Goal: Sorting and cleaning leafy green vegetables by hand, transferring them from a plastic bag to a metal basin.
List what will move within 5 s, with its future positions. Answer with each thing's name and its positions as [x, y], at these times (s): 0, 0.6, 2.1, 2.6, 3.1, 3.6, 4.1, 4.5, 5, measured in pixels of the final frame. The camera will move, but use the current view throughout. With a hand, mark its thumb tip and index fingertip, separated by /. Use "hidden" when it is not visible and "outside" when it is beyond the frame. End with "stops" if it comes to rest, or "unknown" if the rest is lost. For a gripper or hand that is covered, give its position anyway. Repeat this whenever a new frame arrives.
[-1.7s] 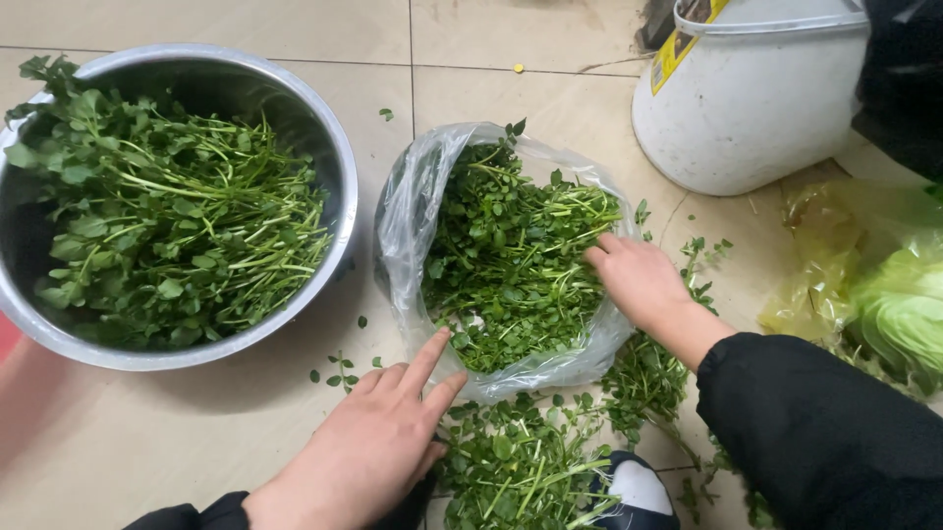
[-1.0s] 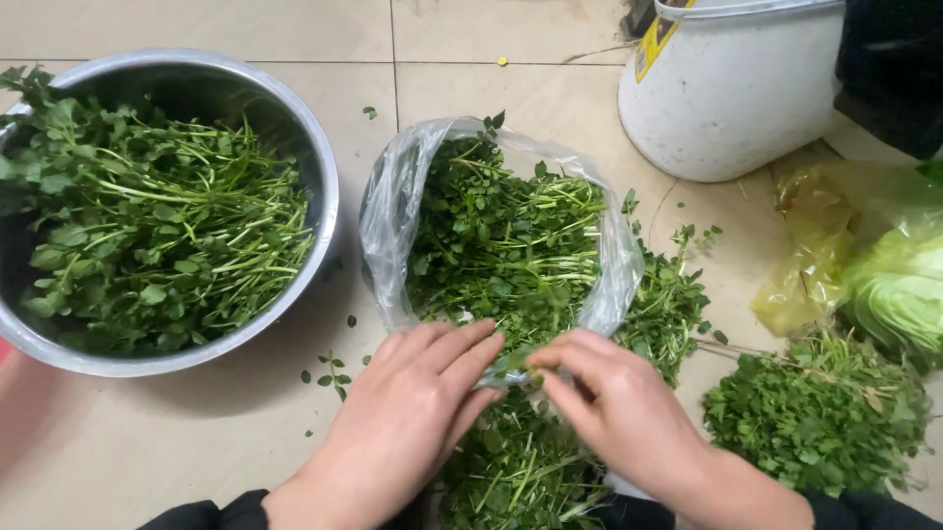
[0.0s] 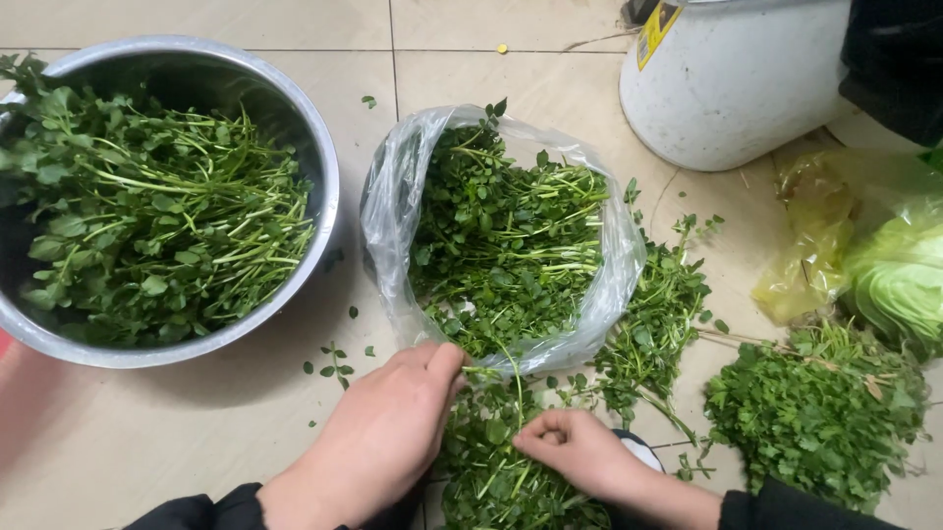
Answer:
small leafy green sprig: [486, 375] [498, 403] hidden hidden hidden hidden hidden hidden hidden
long pale-stemmed leafy sprig: hidden hidden [541, 257] [541, 257] [538, 260] [532, 263] [542, 248] [552, 236] [552, 307]
left hand: [457, 386]/[450, 385] [486, 405]/[481, 401] [206, 280]/[162, 173] [427, 358]/[423, 289] [428, 401]/[433, 336] [439, 414]/[442, 351] [444, 417]/[449, 357] [447, 422]/[451, 359] [442, 432]/[447, 370]
right hand: [515, 443]/[519, 455] [498, 421]/[521, 440] [571, 381]/[559, 381] [581, 268]/[595, 261] [580, 283]/[584, 264] [589, 278]/[588, 289] [629, 253]/[617, 257] [686, 251]/[673, 255] [628, 320]/[629, 292]

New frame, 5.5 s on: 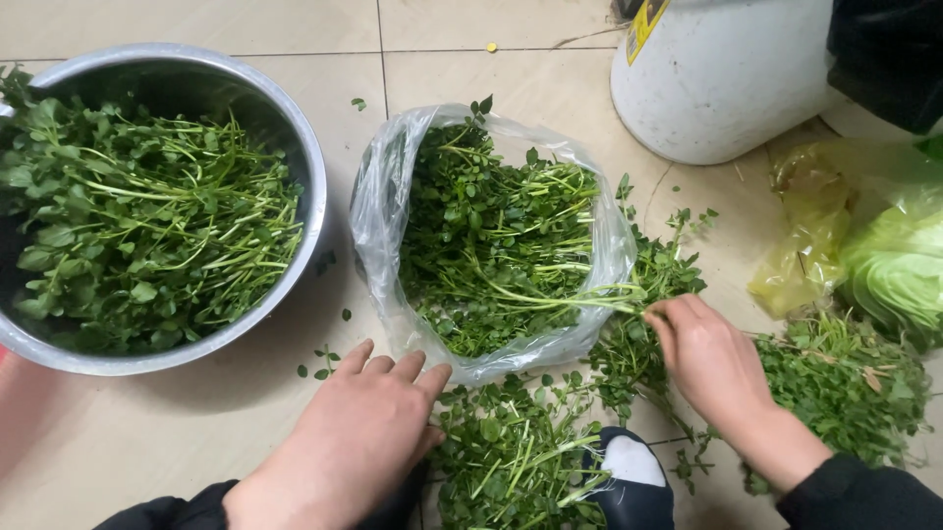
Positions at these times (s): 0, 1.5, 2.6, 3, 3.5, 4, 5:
long pale-stemmed leafy sprig: [542, 300] [542, 300] [505, 341] [502, 386] [501, 382] [450, 323] [429, 359]
left hand: [439, 439]/[441, 373] [451, 305]/[469, 284] [511, 363]/[518, 332] [539, 399]/[554, 364] [528, 385]/[537, 363] [474, 326]/[496, 316] [495, 356]/[500, 337]
right hand: [646, 323]/[651, 314] [584, 444]/[566, 441] [672, 361]/[662, 377] [636, 406]/[647, 423] [603, 427]/[606, 445] outside/[563, 456] [607, 335]/[592, 317]

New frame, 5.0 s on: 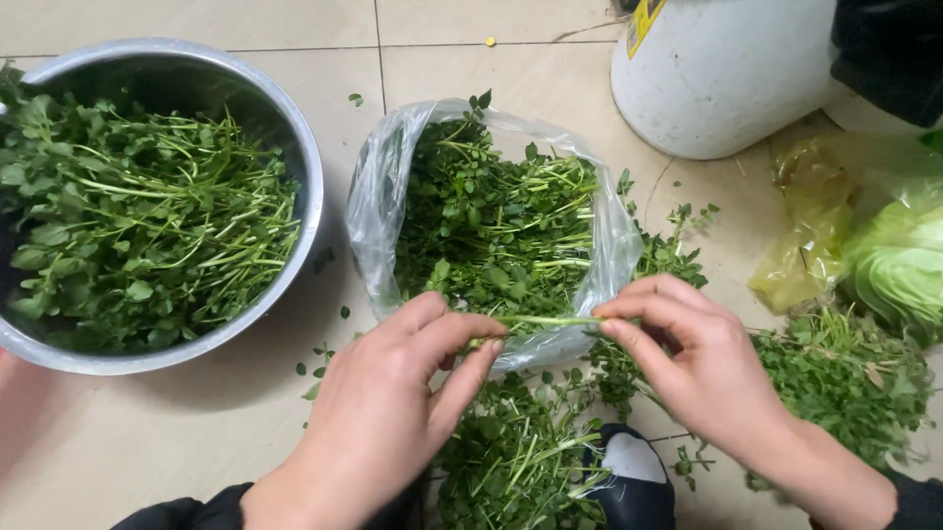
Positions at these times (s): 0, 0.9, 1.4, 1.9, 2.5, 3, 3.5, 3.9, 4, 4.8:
long pale-stemmed leafy sprig: [427, 358] [438, 347] [428, 298] [462, 339] [397, 386] [400, 395] [370, 394] [370, 400] [370, 400] [361, 386]
thin green sprig: [516, 319] [472, 333] [467, 316] hidden hidden hidden hidden hidden hidden hidden
branched thick-stemmed leafy sprig: hidden hidden hidden [534, 285] [537, 301] [532, 355] [502, 367] [487, 366] stops
left hand: [493, 354]/[499, 335] [479, 342]/[501, 320] [425, 282]/[448, 279] [468, 354]/[478, 334] [479, 382]/[481, 363] [492, 392]/[511, 358] [528, 417]/[538, 394] [529, 413]/[529, 392] [528, 411]/[525, 393] [458, 402]/[492, 362]
right hand: [607, 332]/[592, 314] [534, 465]/[521, 458] [585, 306]/[580, 306] [576, 293]/[579, 301] [642, 316]/[631, 327] [647, 374]/[634, 389] [602, 429]/[598, 433] [592, 427]/[594, 434] [592, 427]/[596, 432] [615, 422]/[618, 431]

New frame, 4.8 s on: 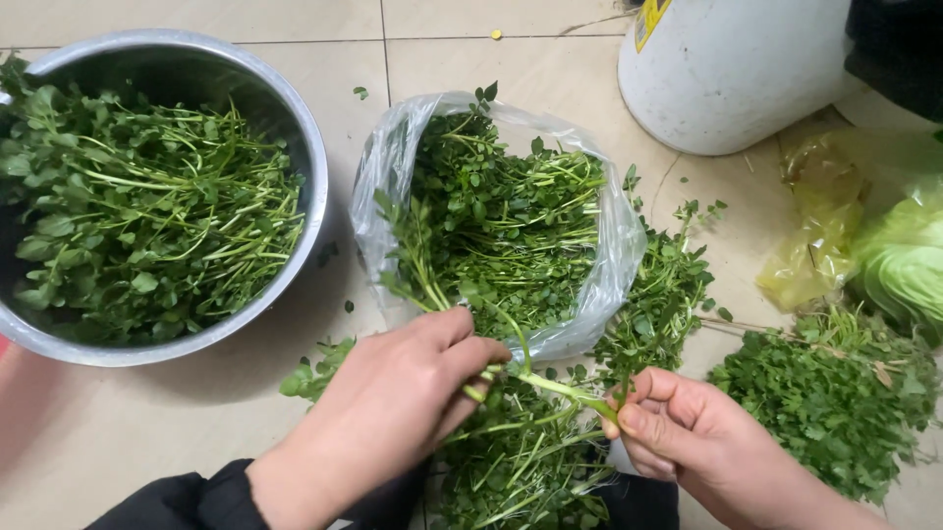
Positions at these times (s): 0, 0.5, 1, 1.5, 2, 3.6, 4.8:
long pale-stemmed leafy sprig: [368, 375] [414, 368] [413, 392] [385, 402] [414, 335] hidden hidden
branched thick-stemmed leafy sprig: [494, 361] [488, 380] [486, 398] [495, 388] [439, 317] hidden hidden
left hand: [464, 394]/[499, 354] [491, 363]/[484, 338] [483, 400]/[508, 353] [502, 410]/[518, 396] [462, 331]/[488, 329] [245, 232]/[194, 181] [475, 374]/[479, 364]
right hand: [621, 415]/[624, 425] [610, 427]/[613, 430] [603, 443]/[610, 448] [614, 421]/[622, 423] [585, 444]/[588, 453] unknown

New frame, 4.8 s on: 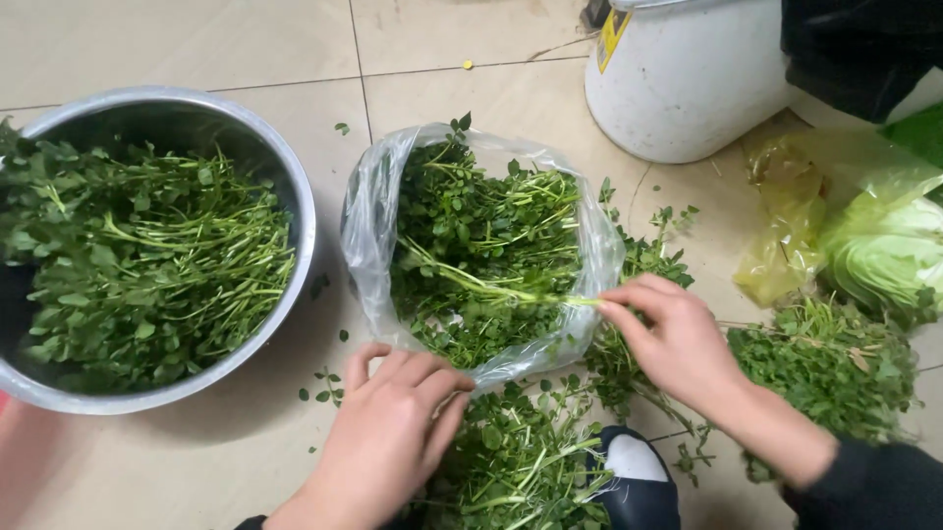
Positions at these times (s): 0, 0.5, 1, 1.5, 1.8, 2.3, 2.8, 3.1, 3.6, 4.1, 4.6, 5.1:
long leafy stalk with roots: [494, 289] [497, 358] [523, 321] [515, 332] [500, 356] [507, 341] [501, 323] [493, 322] [355, 224] [379, 288] [397, 393] [412, 430]
left hand: [468, 399]/[471, 389] [485, 421]/[483, 420] [489, 419]/[492, 397] [472, 363]/[483, 343] [483, 353]/[492, 325] [497, 337]/[494, 323] [466, 308]/[471, 294] [460, 312]/[465, 301] [327, 217]/[335, 195] [389, 295]/[408, 280] [436, 397]/[440, 389] [464, 427]/[465, 424]
right hand: [602, 313]/[593, 302] [617, 405]/[607, 417] [628, 418]/[626, 427] [600, 428]/[584, 427] [595, 440]/[579, 448] [612, 413]/[590, 425] [582, 437]/[562, 440] [580, 436]/[564, 433] [563, 520]/[550, 525] [548, 404]/[539, 400] [491, 408]/[498, 407] [495, 446]/[487, 442]

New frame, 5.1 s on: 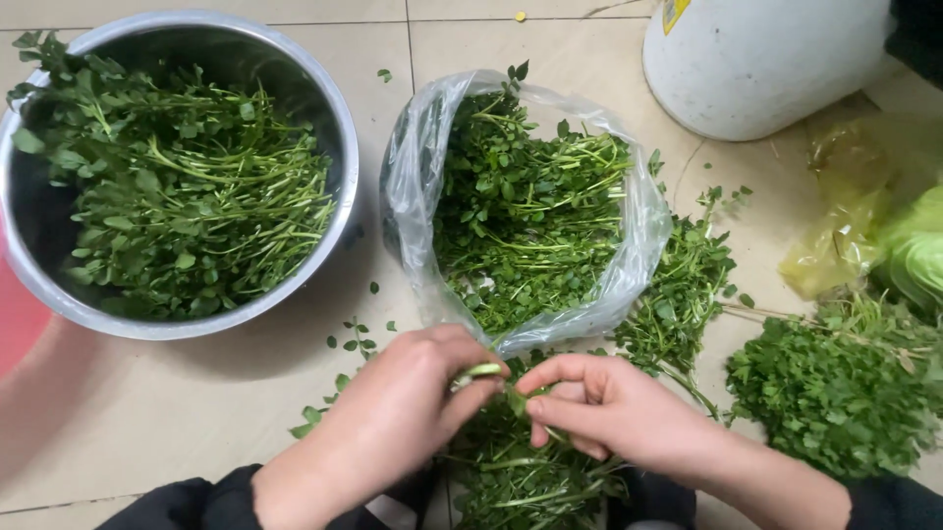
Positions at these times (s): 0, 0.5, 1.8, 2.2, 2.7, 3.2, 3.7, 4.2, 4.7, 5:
long leafy stalk with roots: [449, 383] [436, 361] [422, 324] [430, 347] [435, 349] [482, 378] [483, 335] [492, 358] [470, 343] [493, 365]
short leafy green sprig: [523, 405] [512, 384] hidden hidden hidden hidden hidden hidden hidden hidden
tiny green sprig: hidden hidden hidden [526, 315] [525, 333] [542, 382] hidden hidden hidden hidden
slender leafy green sprig: hidden hidden hidden hidden hidden hidden hidden [540, 249] [503, 307] [520, 351]
left hand: [503, 384]/[502, 382] [481, 374]/[488, 349] [449, 325]/[463, 339] [463, 356]/[469, 354] [481, 362]/[481, 370] [534, 394]/[537, 390] [515, 341]/[519, 348] [509, 371]/[514, 387] [513, 353]/[524, 334] [537, 377]/[550, 356]
right hand: [529, 407]/[519, 403] [555, 418]/[547, 422] [559, 304]/[554, 301] [541, 315]/[542, 311] [554, 346]/[550, 344] [557, 393]/[555, 384] [595, 453]/[578, 435] [561, 251]/[566, 247] [567, 334]/[557, 337] [558, 361]/[554, 366]

